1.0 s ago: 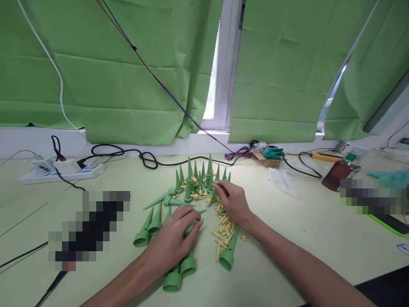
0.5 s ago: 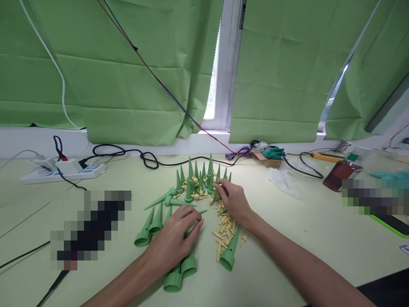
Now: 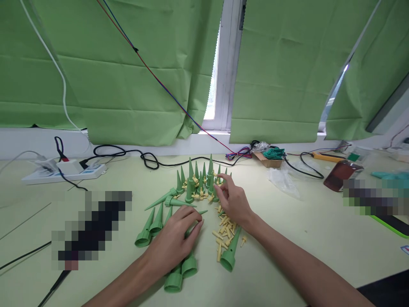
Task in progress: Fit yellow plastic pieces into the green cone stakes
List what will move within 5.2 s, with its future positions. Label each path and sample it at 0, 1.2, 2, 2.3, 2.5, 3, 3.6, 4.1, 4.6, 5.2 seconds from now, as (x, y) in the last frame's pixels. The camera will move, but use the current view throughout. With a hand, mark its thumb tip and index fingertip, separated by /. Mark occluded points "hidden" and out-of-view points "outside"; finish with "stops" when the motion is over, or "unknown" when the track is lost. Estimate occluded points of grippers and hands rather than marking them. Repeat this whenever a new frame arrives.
left hand: (199, 222)/(203, 227) (200, 222)/(204, 229) (201, 222)/(206, 228) (201, 223)/(207, 228) (200, 223)/(204, 230) (198, 220)/(202, 226) (198, 219)/(203, 223) (164, 204)/(178, 194) (159, 210)/(179, 201) (154, 206)/(173, 204)
right hand: (216, 188)/(215, 179) (204, 211)/(207, 213) (202, 211)/(204, 213) (203, 214)/(205, 217) (209, 210)/(206, 213) (209, 210)/(207, 210) (211, 200)/(212, 204) (195, 218)/(201, 224) (204, 207)/(209, 214) (209, 201)/(215, 210)

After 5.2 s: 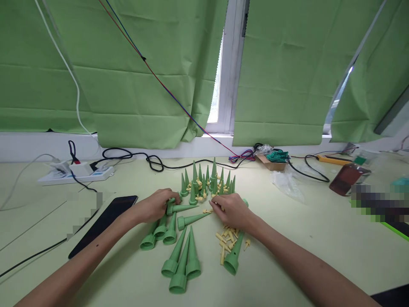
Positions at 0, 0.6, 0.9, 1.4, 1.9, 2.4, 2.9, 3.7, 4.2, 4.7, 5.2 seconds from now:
green cone stake: hidden (173, 199) (174, 196) (203, 220) (203, 216) (203, 218) (203, 219) (201, 219) (202, 216) stops
small yellow plastic piece: hidden hidden hidden (215, 199) (212, 213) (211, 211) (209, 213) (208, 214) (208, 216) stops
left hand: (160, 208)/(178, 205) (170, 203)/(183, 203) (172, 200)/(181, 200) (201, 215)/(215, 211) (208, 215)/(199, 228) (206, 215)/(199, 226) (205, 218)/(199, 227) (210, 222)/(195, 230) (210, 227)/(208, 228) (206, 223)/(206, 227) (204, 223)/(204, 231)
right hand: (213, 203)/(218, 212) (213, 203)/(219, 212) (213, 203)/(219, 212) (219, 201)/(219, 207) (216, 222)/(219, 224) (219, 237)/(223, 235) (216, 224)/(218, 227) (214, 213)/(213, 217) (213, 214)/(211, 217) (214, 213)/(210, 217) (209, 222)/(209, 220)

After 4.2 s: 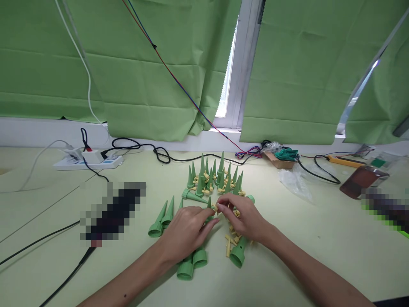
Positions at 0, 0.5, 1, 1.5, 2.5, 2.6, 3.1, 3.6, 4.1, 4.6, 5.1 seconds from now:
left hand: (216, 219)/(214, 220) (213, 214)/(212, 219) (211, 215)/(210, 223) (210, 210)/(210, 198) (213, 207)/(210, 212) (213, 206)/(210, 211) (213, 207)/(213, 209) (213, 207)/(212, 208) (213, 208)/(212, 208) (213, 209)/(213, 209) (213, 212)/(216, 211)
right hand: (221, 206)/(218, 209) (222, 205)/(217, 209) (216, 214)/(216, 212) (221, 205)/(219, 207) (219, 205)/(218, 211) (219, 205)/(218, 210) (219, 205)/(218, 211) (218, 205)/(218, 209) (219, 203)/(222, 213) (218, 204)/(225, 215) (218, 204)/(230, 216)

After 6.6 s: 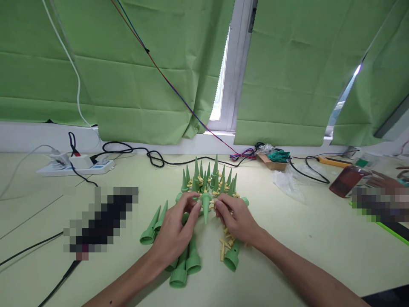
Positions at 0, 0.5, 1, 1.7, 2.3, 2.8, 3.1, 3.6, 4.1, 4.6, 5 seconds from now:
green cone stake: (206, 205) (207, 213) (208, 216) (211, 220) (207, 209) (207, 212) (209, 213) (207, 211) (208, 212) (207, 209) (206, 213)
small yellow plastic piece: (213, 204) (212, 206) (213, 209) (216, 212) (216, 207) (217, 210) (218, 210) (217, 209) (217, 209) (214, 208) (210, 210)
left hand: (200, 205)/(202, 198) (204, 209)/(204, 195) (205, 213)/(207, 201) (209, 226)/(212, 215) (207, 217)/(212, 208) (206, 220)/(212, 212) (202, 220)/(212, 213) (198, 216)/(209, 210) (199, 217)/(210, 211) (197, 208)/(201, 198) (203, 212)/(203, 199)
right hand: (217, 201)/(221, 216) (216, 204)/(219, 217) (215, 205)/(223, 216) (220, 209)/(229, 222) (218, 205)/(227, 218) (219, 207)/(228, 220) (219, 206)/(229, 220) (218, 205)/(226, 219) (216, 203)/(224, 219) (218, 203)/(223, 218) (215, 206)/(218, 218)

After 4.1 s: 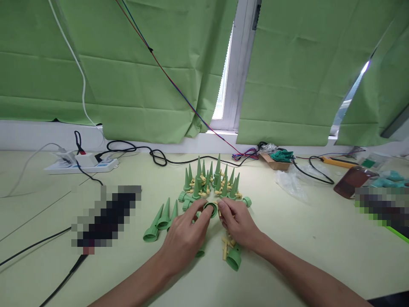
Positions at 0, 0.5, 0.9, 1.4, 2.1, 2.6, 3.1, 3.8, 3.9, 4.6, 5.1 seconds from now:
green cone stake: (210, 211) (210, 208) (209, 212) (209, 210) (212, 202) (211, 213) (214, 215) (208, 204) (210, 202) (206, 211) (208, 209)
left hand: (202, 215)/(212, 209) (200, 206)/(203, 196) (206, 210)/(205, 198) (207, 218)/(210, 201) (201, 207)/(202, 200) (204, 210)/(206, 200) (208, 215)/(206, 199) (204, 212)/(203, 196) (202, 210)/(202, 195) (198, 206)/(204, 199) (205, 212)/(205, 201)
right hand: (219, 201)/(226, 218) (220, 202)/(226, 217) (218, 204)/(220, 217) (217, 205)/(226, 217) (222, 198)/(226, 212) (219, 203)/(217, 212) (220, 202)/(225, 215) (220, 201)/(224, 215) (220, 201)/(221, 213) (216, 207)/(211, 213) (218, 205)/(215, 213)

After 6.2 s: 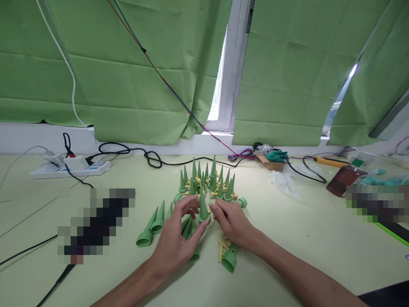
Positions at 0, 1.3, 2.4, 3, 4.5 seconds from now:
green cone stake: (203, 210) (203, 217) (207, 219) (199, 211) (202, 217)
left hand: (204, 220)/(198, 198) (199, 210)/(198, 201) (204, 221)/(205, 216) (199, 216)/(202, 212) (196, 212)/(199, 204)
right hand: (211, 205)/(221, 218) (210, 209)/(206, 215) (213, 208)/(222, 221) (210, 211)/(217, 222) (212, 211)/(204, 212)

